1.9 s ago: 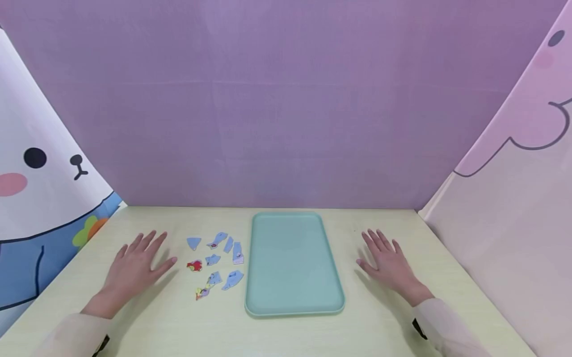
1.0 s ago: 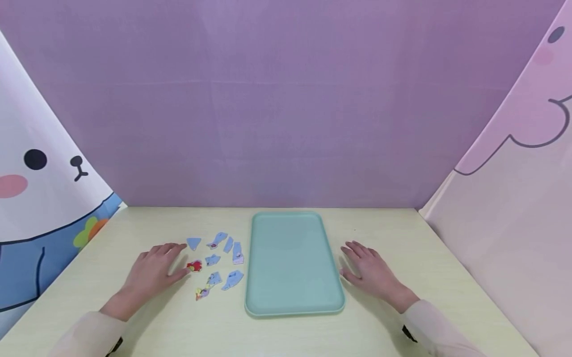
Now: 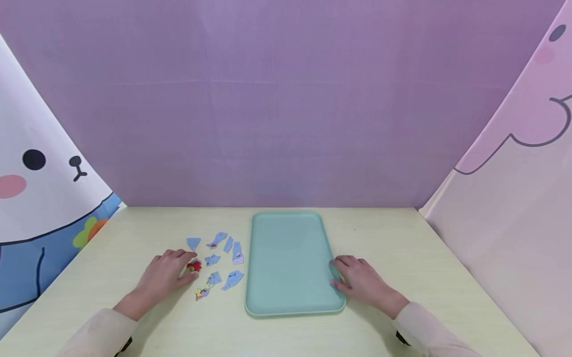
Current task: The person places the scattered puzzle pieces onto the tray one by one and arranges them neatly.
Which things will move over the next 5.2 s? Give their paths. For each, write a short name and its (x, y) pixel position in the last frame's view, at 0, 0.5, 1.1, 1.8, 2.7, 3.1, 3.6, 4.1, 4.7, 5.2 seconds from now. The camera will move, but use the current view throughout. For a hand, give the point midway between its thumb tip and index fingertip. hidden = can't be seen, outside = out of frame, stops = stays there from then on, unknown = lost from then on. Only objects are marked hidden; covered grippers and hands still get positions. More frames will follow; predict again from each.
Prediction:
red and yellow puzzle piece: (195, 266) (194, 266) (194, 265) (195, 265) (197, 260) (202, 252) (221, 246) (239, 240) (255, 234) (260, 227)
left hand: (194, 266) (194, 268) (194, 268) (195, 269) (198, 263) (203, 254) (222, 249) (240, 243) (256, 236) (261, 229)

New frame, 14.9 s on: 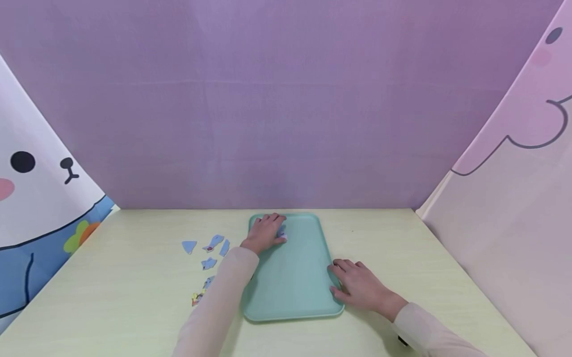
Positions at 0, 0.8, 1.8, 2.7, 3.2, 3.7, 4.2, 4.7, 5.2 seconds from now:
left hand: (284, 229) (277, 233) (247, 243) (227, 249) (225, 249) (224, 250) (225, 249) (225, 250) (232, 246)

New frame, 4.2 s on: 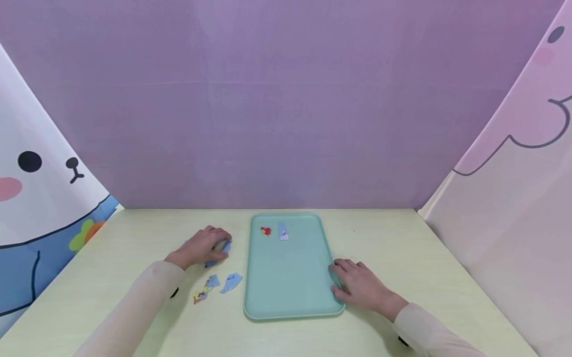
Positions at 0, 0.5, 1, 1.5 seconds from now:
narrow plain blue puzzle piece: (226, 247) (226, 246) (232, 243) (246, 243)
left hand: (227, 248) (226, 249) (234, 245) (248, 245)

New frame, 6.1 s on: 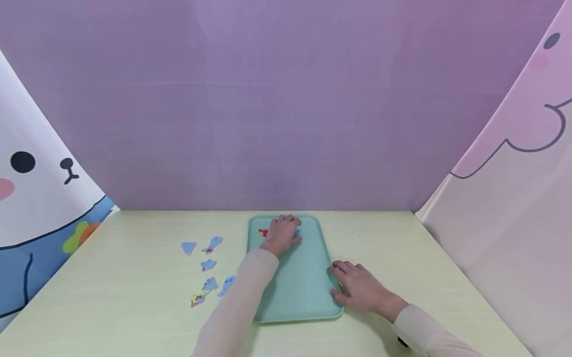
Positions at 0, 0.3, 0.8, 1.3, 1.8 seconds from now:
left hand: (299, 232) (298, 232) (295, 238) (282, 246) (258, 247)

